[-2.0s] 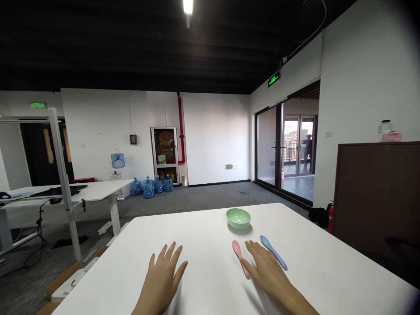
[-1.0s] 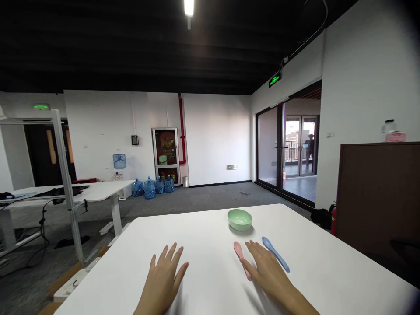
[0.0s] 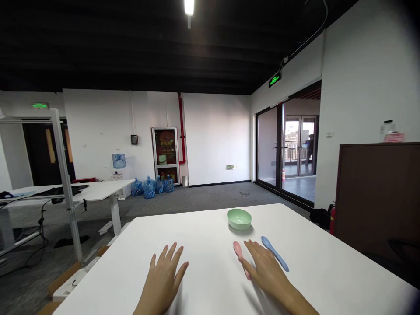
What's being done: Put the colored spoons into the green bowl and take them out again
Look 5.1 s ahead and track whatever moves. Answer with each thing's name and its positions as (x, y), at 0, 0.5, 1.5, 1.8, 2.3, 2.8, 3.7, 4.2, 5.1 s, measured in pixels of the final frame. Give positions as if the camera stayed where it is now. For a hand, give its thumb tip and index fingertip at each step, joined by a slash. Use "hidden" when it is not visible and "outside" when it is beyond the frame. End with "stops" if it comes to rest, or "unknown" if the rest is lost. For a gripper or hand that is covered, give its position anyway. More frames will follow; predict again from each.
blue plastic spoon: (274, 252) (274, 252) (257, 224) (245, 215) hidden hidden (244, 224) (244, 224) (241, 223)
right hand: (241, 257)/(244, 244) (257, 240)/(257, 234) (264, 228)/(265, 233) (252, 218)/(253, 219) unknown

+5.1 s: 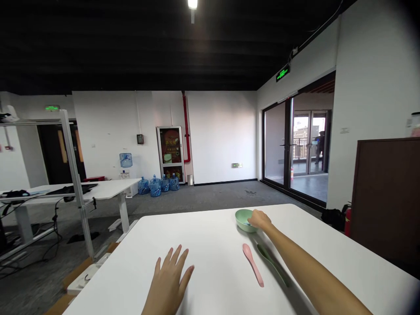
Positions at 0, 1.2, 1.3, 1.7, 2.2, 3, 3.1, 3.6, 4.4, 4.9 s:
blue plastic spoon: (249, 224) (241, 245) (240, 247) (241, 255) stops
right hand: (251, 221)/(252, 218) (247, 253)/(250, 261) (245, 255)/(249, 263) (248, 264)/(246, 260) (249, 264)/(246, 260) (243, 262)/(246, 261) stops

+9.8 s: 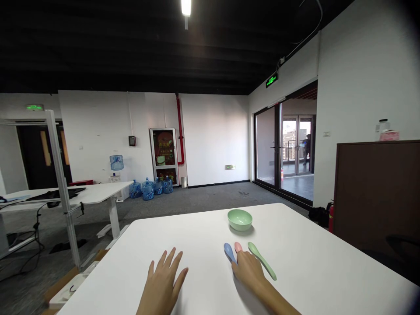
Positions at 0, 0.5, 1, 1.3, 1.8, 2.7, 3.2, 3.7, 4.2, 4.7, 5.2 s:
pink plastic spoon: (238, 248) (238, 248) (238, 248) (238, 248) (238, 248) (242, 254) (266, 245) (273, 250) (273, 251) (272, 249) (270, 243)
right hand: (241, 265)/(237, 258) (241, 264)/(237, 258) (240, 266)/(237, 266) (240, 265)/(239, 272) (240, 260)/(238, 256) (250, 257)/(246, 266) (270, 244)/(273, 259) (280, 252)/(279, 262) (282, 254)/(280, 262) (273, 245)/(278, 262) (258, 257)/(257, 248)

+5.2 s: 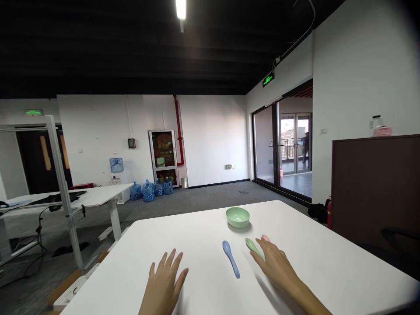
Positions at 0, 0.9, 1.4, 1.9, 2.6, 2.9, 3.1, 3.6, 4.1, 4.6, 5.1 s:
left hand: (183, 271)/(183, 255) (181, 271)/(180, 255) (180, 270)/(180, 253) (179, 270)/(179, 253) (184, 264)/(185, 248) (185, 265)/(186, 249) (186, 265)/(186, 249) (189, 265)/(190, 250) stops

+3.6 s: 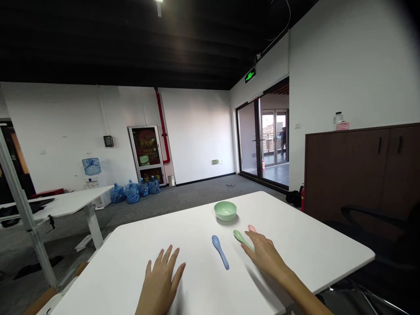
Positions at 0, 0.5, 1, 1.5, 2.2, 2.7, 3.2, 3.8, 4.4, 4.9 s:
pink plastic spoon: (252, 228) (252, 228) (252, 228) (252, 228) (252, 228) (252, 228) (255, 235) (251, 225) (228, 209) (227, 214)
right hand: (245, 244)/(243, 239) (246, 244)/(244, 240) (247, 245)/(245, 239) (248, 245)/(244, 239) (248, 245)/(246, 237) (253, 230)/(255, 234) (259, 235)/(264, 246) (257, 228)/(259, 235) (227, 208)/(233, 210) (225, 214)/(232, 209)

